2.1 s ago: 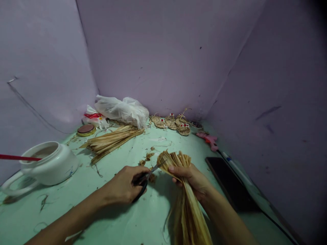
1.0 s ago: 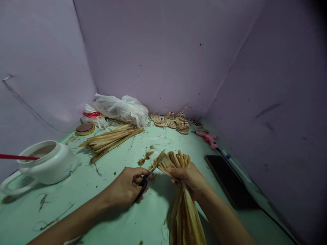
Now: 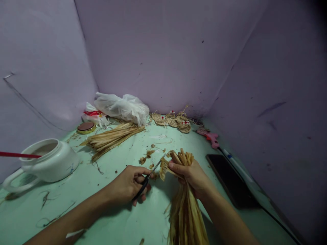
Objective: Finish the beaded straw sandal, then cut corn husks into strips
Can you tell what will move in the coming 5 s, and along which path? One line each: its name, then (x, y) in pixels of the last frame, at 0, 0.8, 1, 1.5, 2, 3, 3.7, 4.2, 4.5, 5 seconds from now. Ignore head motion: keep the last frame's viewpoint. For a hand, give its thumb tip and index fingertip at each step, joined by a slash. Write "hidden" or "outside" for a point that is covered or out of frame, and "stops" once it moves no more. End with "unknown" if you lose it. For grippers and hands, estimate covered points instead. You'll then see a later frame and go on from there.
black-handled scissors: (148, 178) (147, 180) (145, 179) (127, 147) (139, 175) (116, 132) (124, 143) (145, 163) (150, 165) (137, 156)
bundle of trimmed corn husks: (186, 197) (185, 199) (185, 199) (207, 192) (194, 184) (194, 175) (188, 182) (180, 194) (177, 193) (184, 187)
single dried corn husk: hidden hidden hidden hidden hidden hidden (135, 144) (151, 184) (147, 189) (166, 155)
left hand: (148, 192)/(155, 181) (144, 195)/(154, 180) (146, 192)/(152, 179) (129, 152)/(131, 146) (149, 181)/(151, 172) (110, 138)/(113, 133) (129, 147)/(129, 142) (147, 172)/(152, 166) (155, 177)/(159, 166) (145, 154)/(144, 154)
right hand: (167, 164)/(172, 163) (166, 166)/(171, 166) (165, 165)/(171, 165) (189, 158)/(185, 151) (212, 147)/(210, 152) (199, 150)/(203, 155) (188, 153)/(190, 153) (170, 179)/(169, 180) (163, 184)/(161, 183) (170, 162)/(173, 160)

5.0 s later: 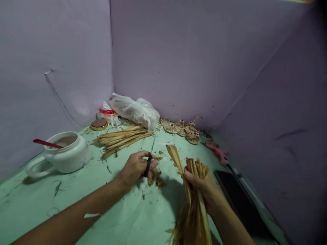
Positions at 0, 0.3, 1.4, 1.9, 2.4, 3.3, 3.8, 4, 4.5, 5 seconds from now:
black-handled scissors: (149, 161) (149, 159) (152, 168) (152, 173) (152, 174) (157, 172) (155, 171) (154, 170) (151, 169) (136, 149)
bundle of trimmed corn husks: (195, 201) (189, 203) (199, 205) (197, 205) (197, 205) (198, 204) (194, 207) (195, 206) (194, 211) (200, 203)
single dried corn husk: (178, 165) (168, 172) (183, 167) (178, 170) (178, 170) (176, 175) (171, 183) (171, 182) (169, 187) hidden
left hand: (159, 160)/(155, 160) (161, 162)/(153, 156) (155, 175)/(158, 171) (152, 184)/(160, 175) (150, 184)/(160, 176) (156, 183)/(156, 184) (157, 182)/(163, 180) (154, 183)/(163, 180) (149, 179)/(157, 170) unknown
right hand: (183, 173)/(185, 171) (171, 187)/(173, 180) (187, 171)/(191, 171) (182, 175)/(188, 175) (183, 173)/(189, 174) (181, 176)/(186, 177) (176, 183)/(179, 182) (176, 181)/(179, 180) (175, 186)/(177, 183) (201, 170)/(196, 168)

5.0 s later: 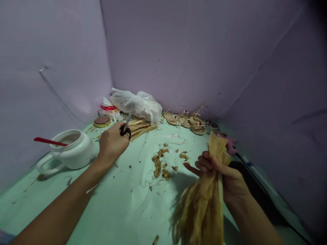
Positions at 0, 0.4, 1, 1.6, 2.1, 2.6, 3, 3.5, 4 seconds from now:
black-handled scissors: (139, 142) (130, 132) (136, 133) (183, 188) (155, 165) (154, 169) (157, 170) (158, 169) (159, 170)
bundle of trimmed corn husks: (208, 192) (205, 189) (202, 191) (198, 196) (214, 198) (219, 198) (216, 199) stops
single dried corn husk: hidden hidden (139, 135) (184, 188) (200, 180) (209, 183) (203, 187) (208, 181) (210, 181)
right hand: (208, 160)/(203, 157) (205, 156)/(206, 154) (189, 161)/(188, 165) (183, 170)/(178, 165) (196, 166)/(203, 169) (201, 170)/(201, 165) (196, 174)/(193, 167) (197, 171)/(194, 163) (197, 172)/(196, 165)

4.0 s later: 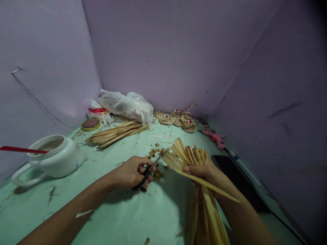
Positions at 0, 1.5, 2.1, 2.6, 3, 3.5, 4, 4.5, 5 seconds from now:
black-handled scissors: (149, 171) (135, 147) (114, 136) (111, 136) (124, 145) (146, 159) (148, 168) (148, 168) (152, 170)
bundle of trimmed corn husks: (202, 194) (197, 194) (195, 186) (192, 187) (191, 188) (203, 188) (197, 191) stops
single dried corn husk: hidden hidden hidden (128, 120) (148, 135) (182, 160) (180, 164) (178, 163) (177, 161)
left hand: (148, 185)/(155, 172) (147, 150)/(139, 144) (111, 141)/(111, 135) (118, 136)/(116, 129) unknown
right hand: (185, 170)/(184, 164) (185, 163)/(184, 160) (192, 162)/(192, 152) (188, 160)/(190, 154) (179, 185)/(178, 172) (186, 164)/(191, 162) (183, 162)/(187, 160) (180, 164)/(179, 160) (178, 164)/(183, 163)

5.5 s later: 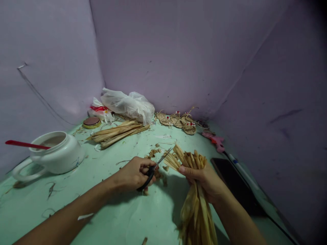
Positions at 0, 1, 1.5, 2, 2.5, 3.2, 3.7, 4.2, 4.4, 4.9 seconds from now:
black-handled scissors: (152, 171) (124, 131) (152, 125) (142, 82) (141, 142) (145, 148) (122, 130) (135, 147) (142, 155) (146, 159)
bundle of trimmed corn husks: (197, 195) (196, 193) (199, 186) (198, 189) (189, 196) (183, 194) (199, 188) (198, 187) stops
single dried corn husk: hidden hidden hidden (145, 121) (164, 173) (163, 167) (175, 156) (176, 153) (178, 151) (173, 155)
left hand: (155, 184)/(159, 175) (122, 138)/(124, 131) (148, 128)/(151, 123) (146, 93)/(149, 86) (146, 144)/(144, 137) (149, 149)/(143, 141) (126, 128)/(125, 127) unknown
right hand: (179, 168)/(184, 167) (180, 171)/(182, 164) (183, 167)/(186, 165) (185, 164)/(187, 162) (174, 174)/(171, 168) (169, 181)/(166, 168) (183, 164)/(189, 164) (183, 163)/(189, 162) (185, 161)/(190, 159) (182, 165)/(185, 161)

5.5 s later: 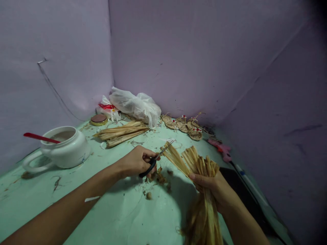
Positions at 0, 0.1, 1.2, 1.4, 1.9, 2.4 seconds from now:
black-handled scissors: (153, 161) (153, 162) (149, 158) (137, 140) (201, 181) (180, 136)
bundle of trimmed corn husks: (206, 197) (206, 198) (207, 201) (206, 200) (241, 198) (235, 199)
left hand: (154, 172)/(161, 167) (154, 171)/(161, 165) (153, 165)/(155, 156) (143, 146)/(142, 139) (205, 181)/(206, 182) (185, 136)/(182, 134)
right hand: (190, 175)/(192, 169) (190, 174)/(193, 169) (190, 173)/(196, 173) (192, 168)/(196, 171) (244, 166)/(242, 166) (231, 169)/(227, 171)

